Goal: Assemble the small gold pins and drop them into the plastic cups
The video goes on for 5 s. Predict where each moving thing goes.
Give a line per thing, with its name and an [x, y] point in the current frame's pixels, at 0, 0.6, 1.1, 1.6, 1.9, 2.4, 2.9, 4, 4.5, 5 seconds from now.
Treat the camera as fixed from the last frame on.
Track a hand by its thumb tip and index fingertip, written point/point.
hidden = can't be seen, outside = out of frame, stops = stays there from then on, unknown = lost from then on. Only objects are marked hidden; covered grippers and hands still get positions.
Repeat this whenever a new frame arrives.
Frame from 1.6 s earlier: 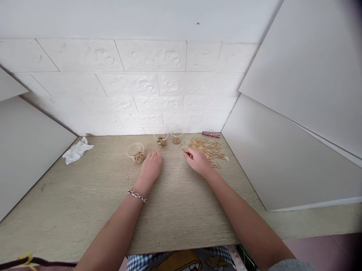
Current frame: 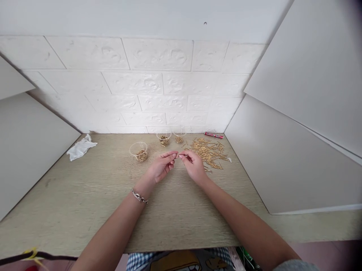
left hand: [176, 156]/[177, 153] [177, 156]/[177, 153] [177, 156]/[176, 154] [178, 155]/[177, 156] [178, 156]/[178, 156] [181, 157]/[181, 155] [176, 153]/[178, 159] [177, 154]/[178, 163] stops

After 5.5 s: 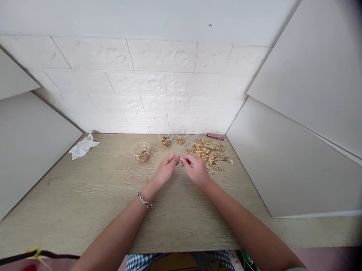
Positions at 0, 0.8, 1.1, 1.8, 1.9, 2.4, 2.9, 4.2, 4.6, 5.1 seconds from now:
left hand: [180, 155]/[177, 164] [180, 154]/[178, 164] [178, 153]/[177, 164] [180, 155]/[180, 164] [180, 155]/[180, 163] [180, 156]/[180, 159] [181, 157]/[182, 159] [181, 156]/[184, 162] [174, 152]/[179, 159] [173, 152]/[178, 159]
right hand: [182, 159]/[178, 161] [182, 158]/[179, 161] [181, 159]/[178, 161] [183, 157]/[184, 164] [183, 157]/[183, 165] [180, 160]/[180, 162] [179, 161]/[178, 156] [183, 156]/[188, 164] [182, 159]/[186, 166] [180, 164]/[181, 168]

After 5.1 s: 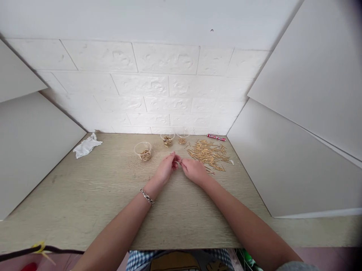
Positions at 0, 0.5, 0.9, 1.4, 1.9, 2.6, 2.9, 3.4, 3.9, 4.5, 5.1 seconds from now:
thin gold pin: [180, 162] [180, 164] [180, 163] [179, 149] [178, 135] [182, 136] [183, 137] [186, 138] [185, 155] [183, 155] [189, 152]
left hand: [175, 152]/[179, 159] [173, 153]/[178, 158] [178, 161]/[181, 157] [181, 164]/[187, 159] [179, 161]/[182, 159] [180, 158]/[180, 158] [179, 157]/[180, 158] [177, 154]/[177, 150] [185, 159]/[188, 158] [182, 157]/[184, 159] [182, 156]/[182, 161]
right hand: [181, 164]/[182, 168] [181, 165]/[181, 168] [181, 165]/[181, 168] [183, 161]/[181, 167] [181, 139]/[181, 139] [175, 140]/[182, 140] [178, 140]/[183, 143] [187, 139]/[185, 143] [187, 153]/[184, 156] [185, 156]/[183, 154] [190, 153]/[189, 157]

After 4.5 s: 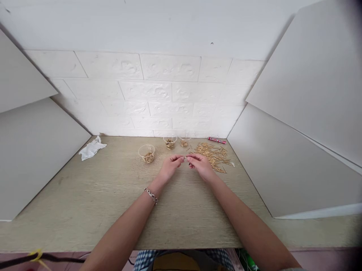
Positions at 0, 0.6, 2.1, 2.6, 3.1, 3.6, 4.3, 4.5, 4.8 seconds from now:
right hand: [188, 158]/[185, 157] [192, 155]/[191, 159] [186, 162]/[183, 161] [186, 163]/[183, 162] [185, 164]/[183, 162] [184, 165]/[183, 163] [183, 166]/[183, 164] [185, 162]/[183, 162] [190, 158]/[190, 163]

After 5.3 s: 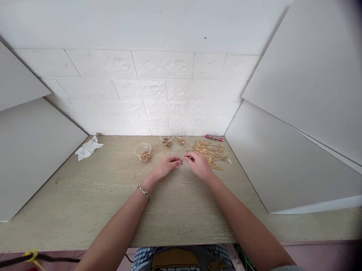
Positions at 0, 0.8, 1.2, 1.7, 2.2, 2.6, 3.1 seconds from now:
right hand: [186, 158]/[184, 159] [186, 161]/[183, 163] [187, 163]/[184, 166] [186, 162]/[182, 165] [187, 164]/[183, 166] stops

